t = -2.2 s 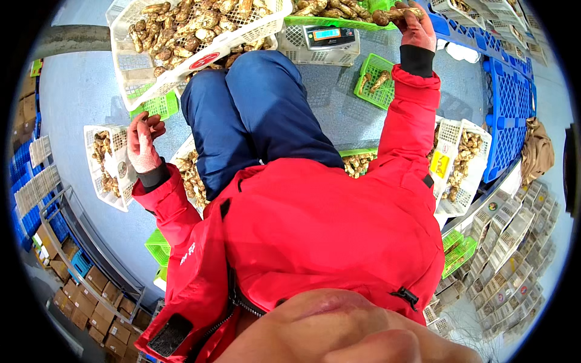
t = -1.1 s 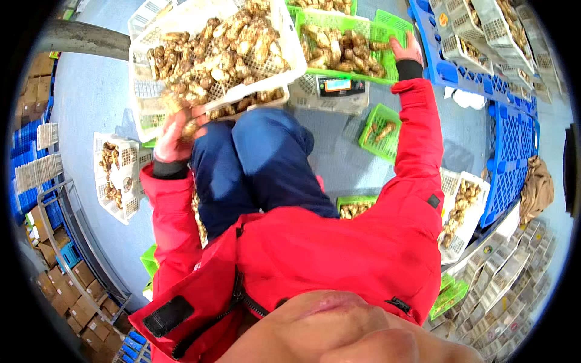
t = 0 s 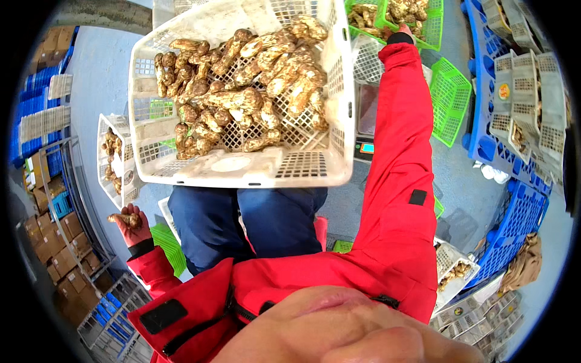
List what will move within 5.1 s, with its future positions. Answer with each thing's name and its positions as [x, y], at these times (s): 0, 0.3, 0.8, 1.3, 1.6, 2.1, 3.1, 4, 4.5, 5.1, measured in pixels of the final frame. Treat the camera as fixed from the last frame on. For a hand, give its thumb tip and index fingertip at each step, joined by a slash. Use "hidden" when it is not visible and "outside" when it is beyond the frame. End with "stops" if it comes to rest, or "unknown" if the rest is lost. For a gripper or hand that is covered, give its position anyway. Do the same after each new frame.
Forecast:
green basket full of mushrooms: [410, 16] [393, 22] [391, 34] [391, 34] [403, 37] [397, 32] [393, 36] [394, 33] stops
green plastic mesh basket: [448, 100] [448, 100] [448, 100] [448, 100] [448, 100] [448, 100] [448, 100] [434, 125] [440, 130] [404, 135]
small brown matsutake mushroom: [124, 219] [126, 224] [130, 220] [136, 212] [134, 217] [125, 233] [126, 231] [130, 230] [146, 230] [168, 223]
left hand: [115, 219]/[123, 209] [119, 220]/[127, 211] [121, 218]/[130, 210] [125, 211]/[135, 205] [126, 215]/[135, 209] [119, 225]/[128, 219] [120, 223]/[129, 218] [126, 228]/[129, 221] [134, 230]/[139, 221] [149, 234]/[155, 221]
right hand: [385, 28]/[398, 28] [382, 24]/[381, 29] [403, 48]/[397, 47] [420, 98]/[417, 99] [365, 31]/[366, 25] [332, 27]/[335, 22] [409, 26]/[413, 23] [422, 134]/[425, 136] [440, 145]/[439, 149] [422, 174]/[424, 163]

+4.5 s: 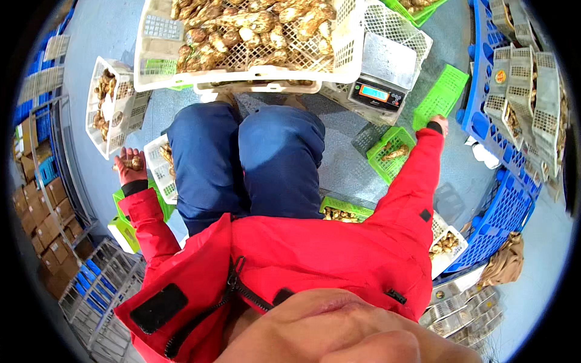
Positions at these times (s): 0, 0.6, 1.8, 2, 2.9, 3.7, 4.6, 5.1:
green plastic mesh basket: [440, 96] [413, 76] [406, 83] stops
small brown matsutake mushroom: [129, 163] [154, 155] [419, 87] [389, 76] stops
thick pale matsutake mushroom: hidden hidden hidden hidden hidden [173, 58] [160, 79] [153, 98]
left hand: [116, 157]/[123, 149] [131, 162]/[139, 149] [130, 125]/[148, 110] [133, 115]/[153, 100] [156, 144]/[164, 137] [149, 98]/[168, 81] [137, 103]/[162, 89] [127, 111]/[134, 92]
right hand: [438, 113]/[437, 118] [422, 125]/[424, 114] [440, 80]/[439, 82] [437, 64]/[446, 66] [227, 31]/[239, 18] [171, 48]/[171, 39] [149, 93]/[149, 67] [158, 109]/[140, 93]

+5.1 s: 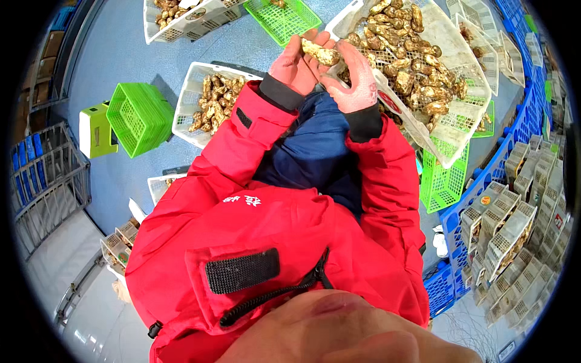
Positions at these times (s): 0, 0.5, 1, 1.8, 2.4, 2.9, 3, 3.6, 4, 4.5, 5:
thick pale matsutake mushroom: [320, 53] [310, 53] [410, 101] [434, 189] [434, 189] [434, 189] [434, 189] [444, 185] [456, 220] hidden hidden
left hand: [292, 36]/[316, 31] [280, 36]/[309, 32] [315, 43]/[339, 44] [283, 39]/[308, 42] [265, 45]/[289, 44] [272, 45]/[293, 46] [277, 46]/[298, 47] [286, 48]/[303, 51] [276, 47]/[299, 49] [279, 56]/[299, 57] [280, 59]/[298, 60]
right hand: [333, 72]/[341, 47] [350, 64]/[352, 53] [411, 117]/[422, 99] [453, 194]/[453, 192] [454, 196]/[452, 192] [446, 187]/[445, 184] [442, 188]/[440, 185] [444, 183]/[446, 184] [460, 214]/[465, 201] [350, 240]/[354, 237] [346, 249]/[345, 249]

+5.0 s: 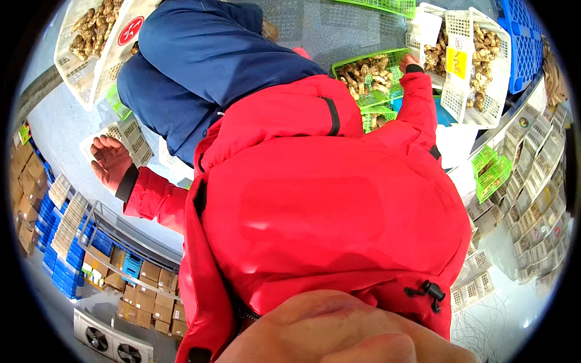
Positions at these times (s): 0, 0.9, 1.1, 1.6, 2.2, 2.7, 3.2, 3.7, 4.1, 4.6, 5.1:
slender matsutake mushroom: hidden hidden hidden hidden [79, 84] [103, 104] [173, 135] hidden hidden hidden hidden
round-capped matsutake with long pale stem: hidden hidden hidden hidden hidden hidden hidden [112, 143] [100, 142] [119, 150] [108, 142]
left hand: [93, 167]/[95, 150] [103, 171]/[104, 152] [106, 161]/[106, 145] [108, 137]/[112, 120] [84, 95]/[92, 79] [98, 112]/[106, 92] [167, 141]/[171, 131] [114, 151]/[112, 135] [103, 145]/[104, 131] [120, 150]/[122, 142] [112, 140]/[113, 132]
right hand: [405, 55]/[405, 56] outside outside [121, 12]/outside [77, 68]/[63, 78] [93, 102]/[88, 94] [105, 15]/[107, 11] [83, 107]/[66, 105] [117, 145]/[85, 145] [82, 62]/[79, 59] [85, 93]/[83, 89]

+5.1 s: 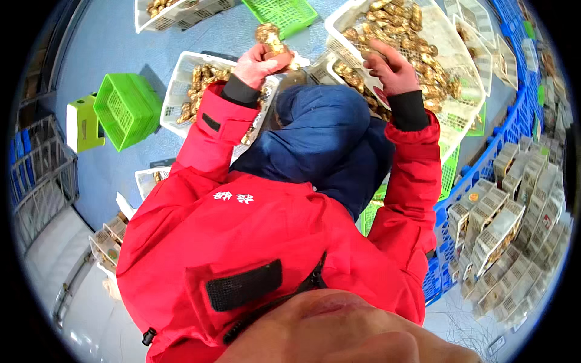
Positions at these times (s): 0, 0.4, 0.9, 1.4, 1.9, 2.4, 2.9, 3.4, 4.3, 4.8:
round-capped matsutake with long pale stem: [275, 44] [287, 42] [261, 51] [267, 51] [279, 39] [312, 42] [453, 169] [437, 166] stops
left hand: [282, 58]/[285, 52] [287, 52]/[302, 40] [270, 55]/[279, 44] [274, 55]/[282, 46] [285, 43]/[293, 33] [325, 56]/[334, 40] [316, 56]/[329, 48] [285, 38]/[298, 36] stops
right hand: [368, 60]/[366, 47] [312, 67]/[307, 57] [379, 51]/[382, 38] [373, 22]/[371, 15] [382, 26]/[381, 18] [332, 79]/[335, 69] [442, 176]/[440, 172] [437, 174]/[435, 180] stops

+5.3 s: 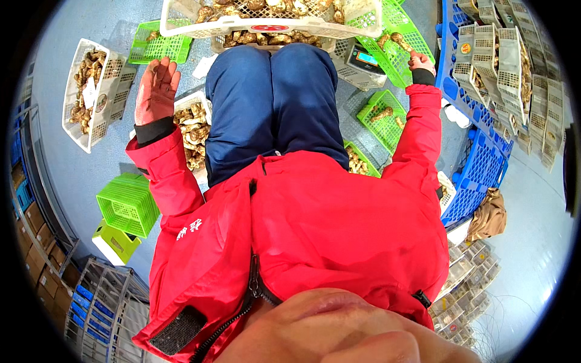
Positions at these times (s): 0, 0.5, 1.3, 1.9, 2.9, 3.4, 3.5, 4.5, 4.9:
round-capped matsutake with long pale stem: [401, 42] [401, 42] [389, 46] [385, 39] [385, 39] [385, 43] [402, 19] hidden hidden
left hand: [144, 77]/[156, 63] [145, 77]/[157, 62] [145, 80]/[157, 66] [144, 79]/[156, 65] [148, 76]/[159, 63] [153, 77]/[164, 67] [156, 81]/[169, 66] [180, 138]/[186, 133] [164, 102]/[167, 94]
right hand: [411, 55]/[411, 55] [411, 52]/[412, 59] [394, 47]/[394, 53] [404, 58]/[406, 60] [407, 59]/[406, 59] [384, 49]/[385, 50] [396, 31]/[392, 33] outside outside

